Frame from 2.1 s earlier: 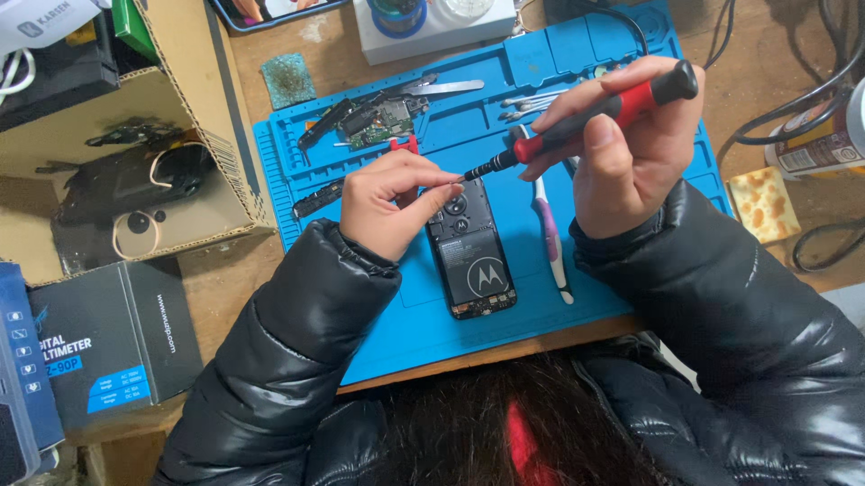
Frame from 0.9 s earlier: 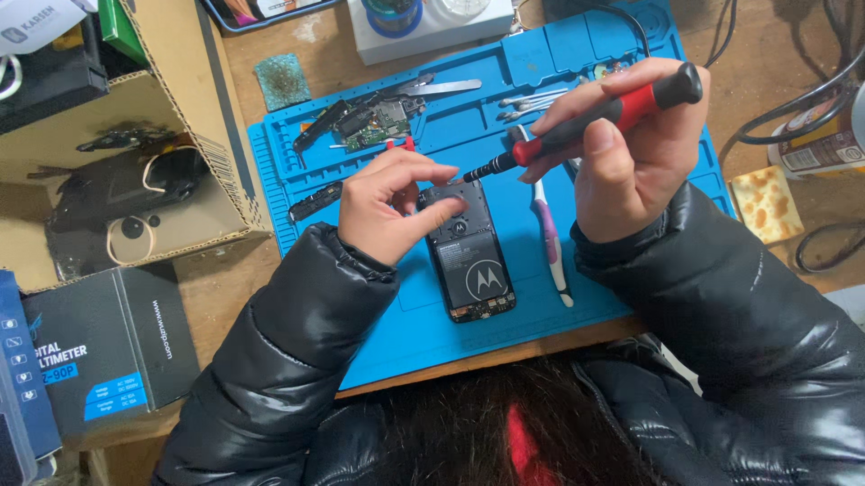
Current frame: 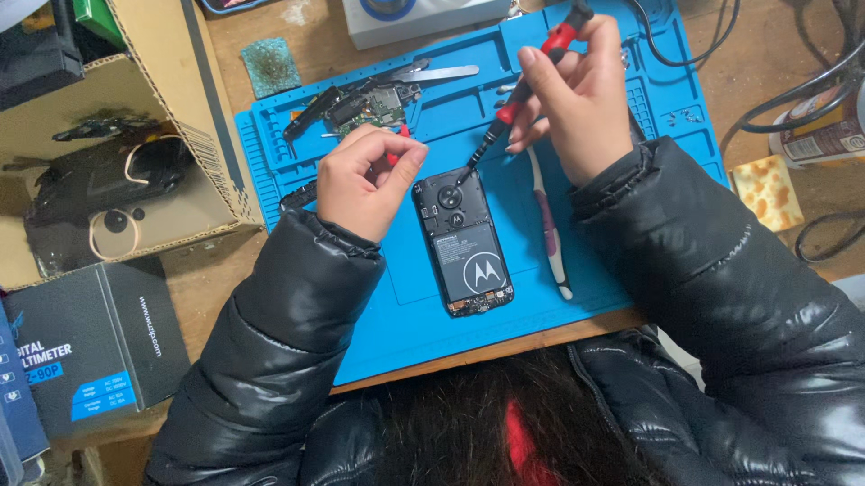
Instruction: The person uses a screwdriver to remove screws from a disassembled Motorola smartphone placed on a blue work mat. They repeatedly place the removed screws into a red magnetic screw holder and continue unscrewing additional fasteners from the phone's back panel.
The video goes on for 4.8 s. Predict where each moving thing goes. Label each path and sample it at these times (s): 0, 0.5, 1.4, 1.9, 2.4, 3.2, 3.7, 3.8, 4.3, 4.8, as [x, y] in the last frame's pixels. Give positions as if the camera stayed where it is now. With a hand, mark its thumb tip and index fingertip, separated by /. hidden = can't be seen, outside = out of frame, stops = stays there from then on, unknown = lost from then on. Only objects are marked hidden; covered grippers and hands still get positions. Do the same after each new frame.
red and black screwdriver: [524, 89] [525, 89] [525, 92] [532, 95] [538, 92] [532, 158] [542, 124] stops
left hand: [422, 149]/[419, 156] [423, 151]/[420, 154] [425, 151]/[421, 155] [451, 196]/[456, 178] [449, 194]/[455, 175] [447, 194]/[447, 183] [454, 201]/[456, 186] [457, 202]/[456, 187] [452, 192]/[457, 186] [449, 191]/[455, 188]
right hand: [525, 58]/[549, 46] [523, 57]/[548, 40] [522, 61]/[553, 23] [539, 65]/[563, 43] [548, 59]/[575, 38] [513, 159]/[548, 121] [547, 109]/[576, 81] [546, 110]/[575, 83] [549, 106]/[580, 79] [552, 99]/[583, 72]

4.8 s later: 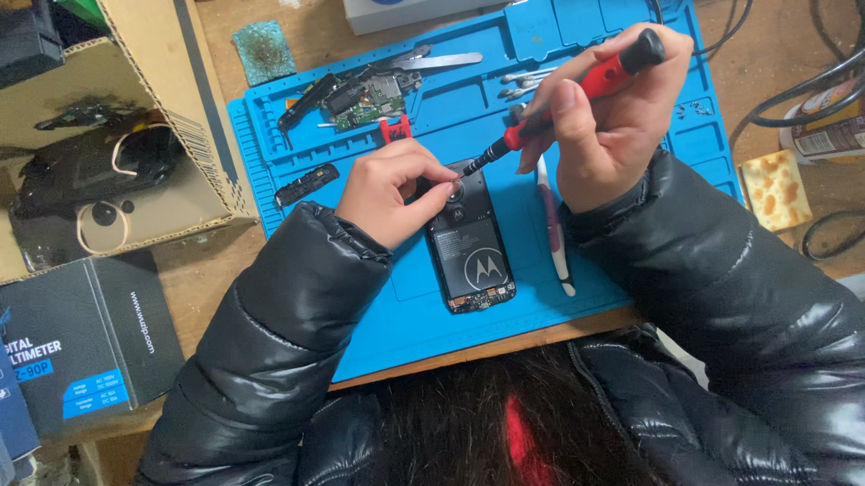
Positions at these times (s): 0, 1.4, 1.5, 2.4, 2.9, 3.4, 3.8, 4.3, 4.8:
right hand: [566, 88]/[600, 59] [563, 89]/[592, 62] [562, 89]/[595, 61] [562, 85]/[595, 58] [565, 86]/[593, 60] [569, 84]/[599, 55] [573, 82]/[604, 54] [580, 74]/[609, 47] [584, 66]/[611, 42]

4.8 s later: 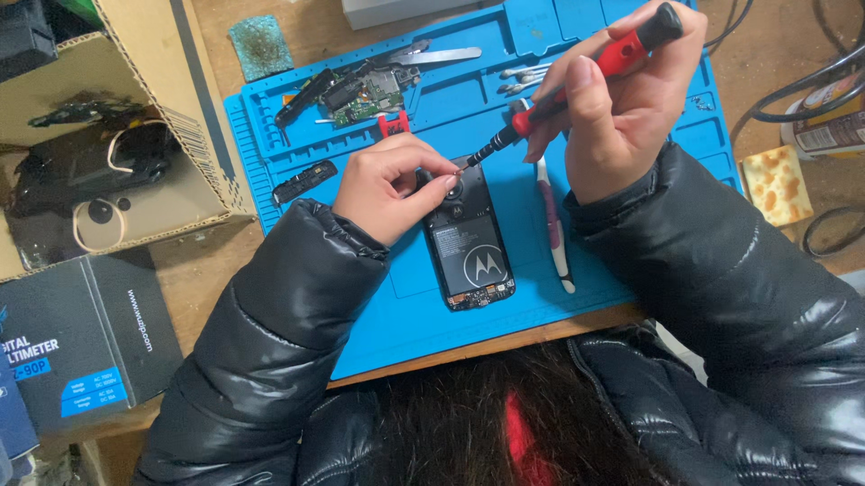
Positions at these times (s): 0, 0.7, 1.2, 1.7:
red and black screwdriver: [566, 90] [528, 80] [591, 106] [589, 112]
right hand: [585, 61]/[613, 36] [481, 129]/[505, 33] [530, 144]/[566, 71] [522, 152]/[561, 84]

